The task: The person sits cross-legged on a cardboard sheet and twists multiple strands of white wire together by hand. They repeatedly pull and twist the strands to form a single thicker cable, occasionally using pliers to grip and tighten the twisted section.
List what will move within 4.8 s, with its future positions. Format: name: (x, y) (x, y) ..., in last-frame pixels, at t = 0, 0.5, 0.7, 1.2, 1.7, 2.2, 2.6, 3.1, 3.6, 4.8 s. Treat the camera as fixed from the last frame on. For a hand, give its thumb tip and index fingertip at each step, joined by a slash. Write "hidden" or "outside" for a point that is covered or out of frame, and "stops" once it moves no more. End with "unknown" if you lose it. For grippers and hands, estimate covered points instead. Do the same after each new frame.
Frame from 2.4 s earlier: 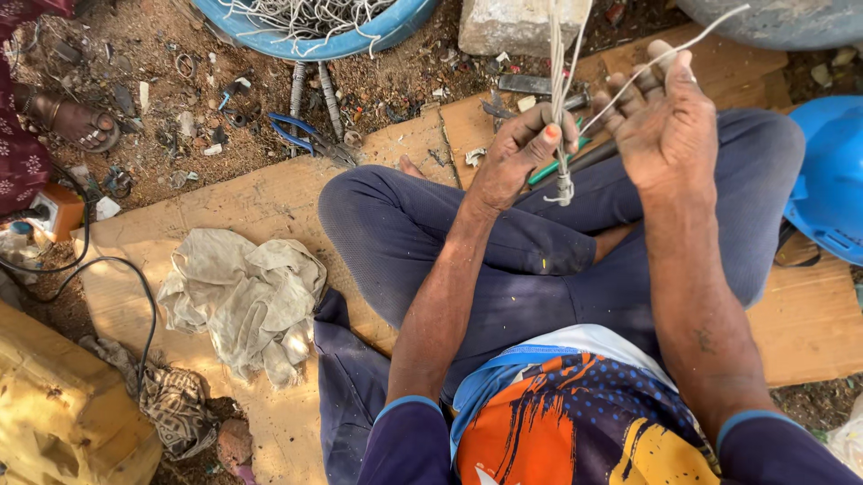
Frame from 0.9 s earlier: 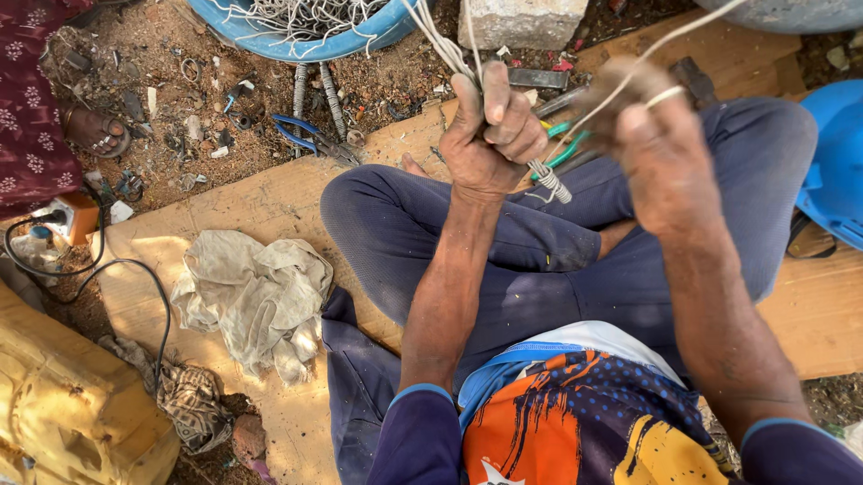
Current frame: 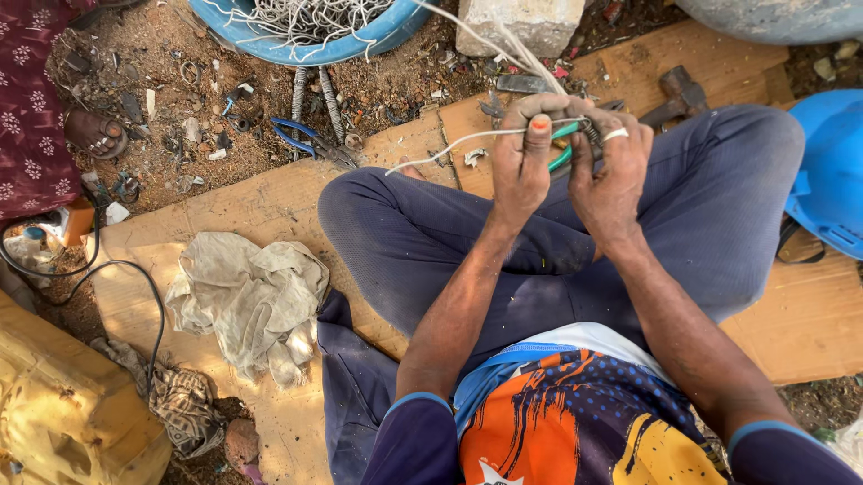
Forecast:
bundle of white wires: (550, 84) (540, 135) (554, 143) (576, 152) (593, 163) (568, 142) (604, 104) (533, 98) (524, 115) (456, 90)
single white wire strand: (492, 133) hidden hidden hidden hidden hidden hidden hidden hidden (504, 217)
left hand: (543, 121)/(561, 103) (557, 157)/(576, 169) (522, 120)/(562, 131) (467, 108)/(507, 138) (536, 80)/(547, 120) (560, 120)/(582, 148) (555, 156)/(591, 150) (494, 98)/(549, 78) (452, 57)/(478, 85) (451, 65)/(474, 79)
right hand: (579, 136)/(588, 111) (577, 95)/(546, 111) (575, 78)/(552, 93) (676, 72)/(624, 103) (617, 177)/(602, 203) (593, 147)/(570, 197) (697, 6)/(631, 49) (607, 129)/(587, 128) (558, 159)/(542, 155) (500, 213)/(498, 219)

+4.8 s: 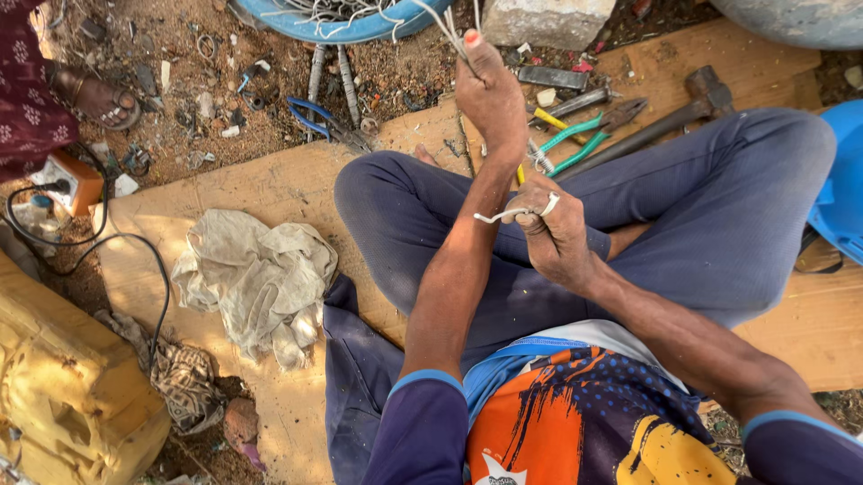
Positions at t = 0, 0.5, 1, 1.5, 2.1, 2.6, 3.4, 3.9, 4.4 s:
bundle of white wires: (483, 78) (587, 125) (548, 101) (551, 116) (532, 109) (526, 99) (528, 103) (557, 84) (528, 87)
single white wire strand: (526, 212) (605, 148) (688, 81) (688, 107) (698, 91) (711, 84) (482, 222) (694, 92) hidden
left hand: (480, 51)/(501, 68) (551, 132)/(605, 149) (555, 100)/(579, 120) (538, 84)/(567, 107) (509, 80)/(542, 114) (504, 77)/(535, 104) (518, 61)/(539, 91) (541, 68)/(566, 100) (502, 51)/(532, 76)
right hand: (523, 207)/(519, 213) (613, 84)/(598, 92) (684, 71)/(670, 90) (687, 126)/(653, 134) (734, 73)/(706, 87) (722, 73)/(694, 92) (485, 236)/(478, 233) (753, 23)/(726, 52) (615, 62)/(598, 67)

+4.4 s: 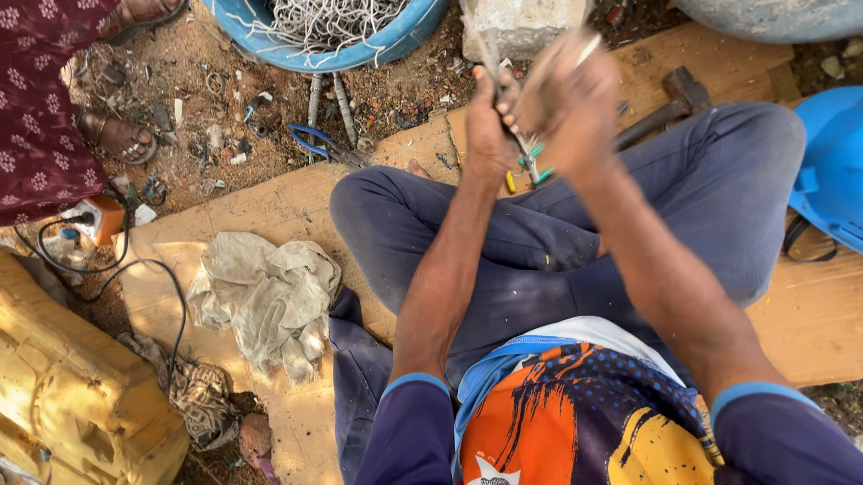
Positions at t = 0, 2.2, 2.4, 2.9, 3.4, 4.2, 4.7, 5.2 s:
bundle of white wires: (502, 94) (486, 116) (492, 105) (486, 91) (436, 134) (445, 111) (507, 137) (499, 90)
single white wire strand: hidden (613, 72) (673, 47) (629, 77) (623, 76) (429, 282) (570, 71) (447, 228)
left hand: (474, 63)/(504, 84) (462, 94)/(490, 107) (468, 96)/(506, 112) (470, 86)/(501, 107) (416, 122)/(447, 141) (454, 104)/(474, 114) (494, 139)/(527, 160) (494, 86)/(519, 98)
right hand: (573, 63)/(559, 69) (621, 77)/(591, 82) outside/(751, 12) (616, 55)/(610, 57) (676, 3)/(660, 49) (464, 280)/(452, 279) (567, 59)/(576, 68) (490, 217)/(485, 162)

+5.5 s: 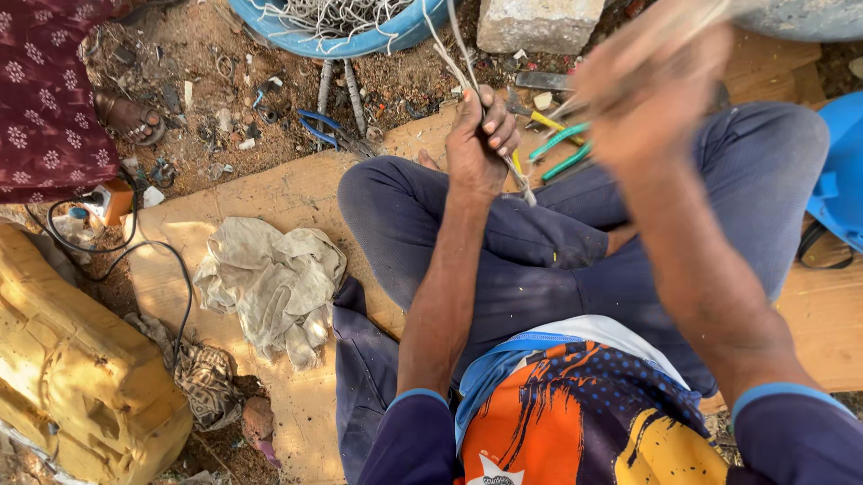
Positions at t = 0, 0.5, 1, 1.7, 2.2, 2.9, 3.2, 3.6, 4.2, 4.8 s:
bundle of white wires: (480, 108) (490, 118) (437, 119) (478, 97) (400, 110) (526, 81) stops
single white wire strand: (634, 67) (656, 71) (541, 108) (573, 94) (705, 161) (637, 60) (607, 73) (574, 71) (596, 154) (588, 114)
left hand: (463, 93)/(485, 107) (477, 99)/(509, 119) (424, 110)/(451, 113) (466, 82)/(494, 90) (361, 81)/(390, 78) (573, 133)/(572, 102) (540, 132)/(550, 132) (552, 113)/(558, 100) (557, 118)/(575, 128) (570, 144)/(569, 109)
right hand: (687, 47)/(646, 66) (720, 7)/(709, 46) (536, 158)/(517, 158) (585, 131)/(562, 134) (832, 126)/(788, 136) (653, 54)/(639, 51) (626, 70)/(653, 25) (589, 84)/(568, 100) (597, 77)/(557, 90) (693, 10)/(650, 68)

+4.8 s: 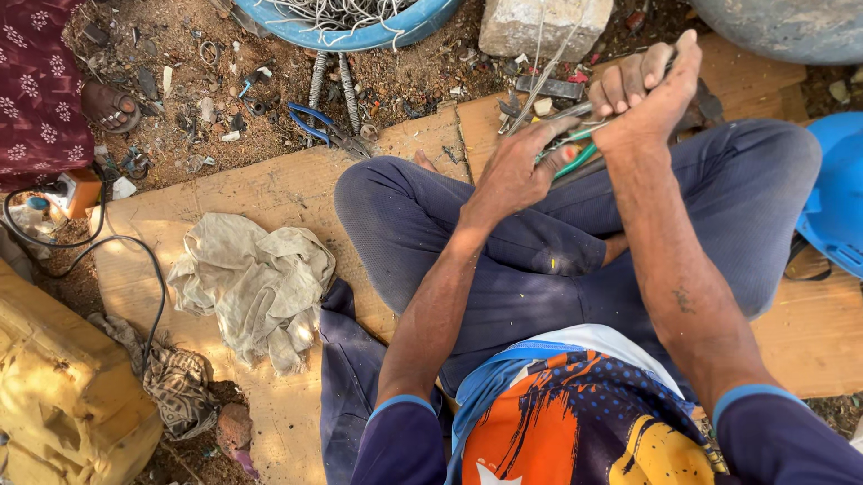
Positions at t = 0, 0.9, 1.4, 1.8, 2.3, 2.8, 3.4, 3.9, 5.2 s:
bundle of white wires: (537, 88) (537, 88) (537, 88) (537, 88) (537, 88) (537, 88) (526, 75) (517, 64) (558, 90)
single white wire strand: (593, 128) (564, 156) (552, 141) (553, 146) (562, 134) (552, 114) (507, 14) hidden hidden
left hand: (576, 158)/(575, 122) (550, 164)/(547, 157) (550, 137)/(555, 148) (543, 147)/(542, 149) (544, 133)/(564, 132) (528, 119)/(518, 94) (487, 113)/(492, 109) (472, 90)/(477, 87) (553, 87)/(566, 85)
right hand: (700, 33)/(655, 87) (578, 164)/(582, 163) (554, 136)/(558, 140) (544, 171)/(530, 124) (548, 128)/(536, 121) (586, 97)/(560, 105) outside outside (594, 56)/(590, 64)

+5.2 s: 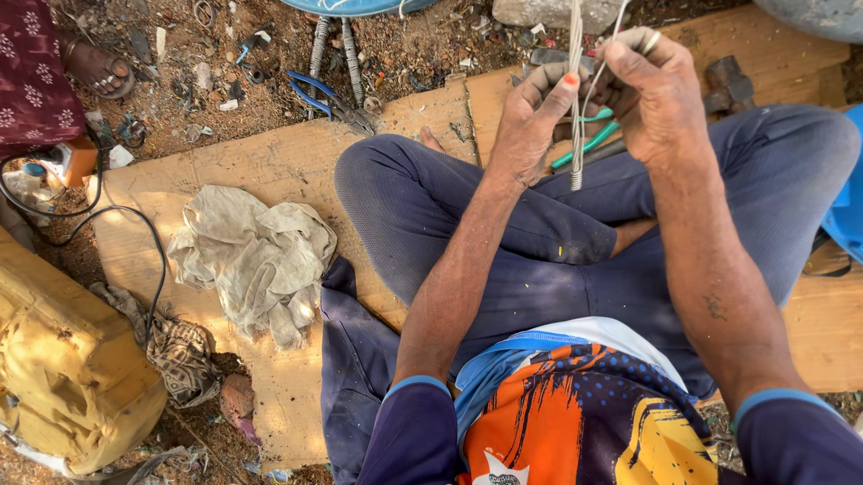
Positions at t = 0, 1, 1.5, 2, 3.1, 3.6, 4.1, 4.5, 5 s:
bundle of white wires: (576, 81) (573, 59) (612, 50) (617, 62) (659, 57) (687, 99) (731, 123) (675, 80) (692, 121)
left hand: (570, 80)/(585, 77) (555, 75)/(552, 31) (607, 68)/(597, 18) (574, 79)/(585, 65) (608, 73)/(607, 59) (554, 35)/(570, 27) (547, 31)/(573, 34) (594, 112)/(623, 98) (554, 77)/(577, 87)
right hand: (618, 48)/(612, 56) (581, 115)/(569, 113) (617, 108)/(601, 117) (620, 128)/(602, 133) (656, 44)/(626, 70) (780, 49)/(715, 85) (839, 67)/(772, 114) (766, 22)/(706, 35) (793, 81)/(724, 132)

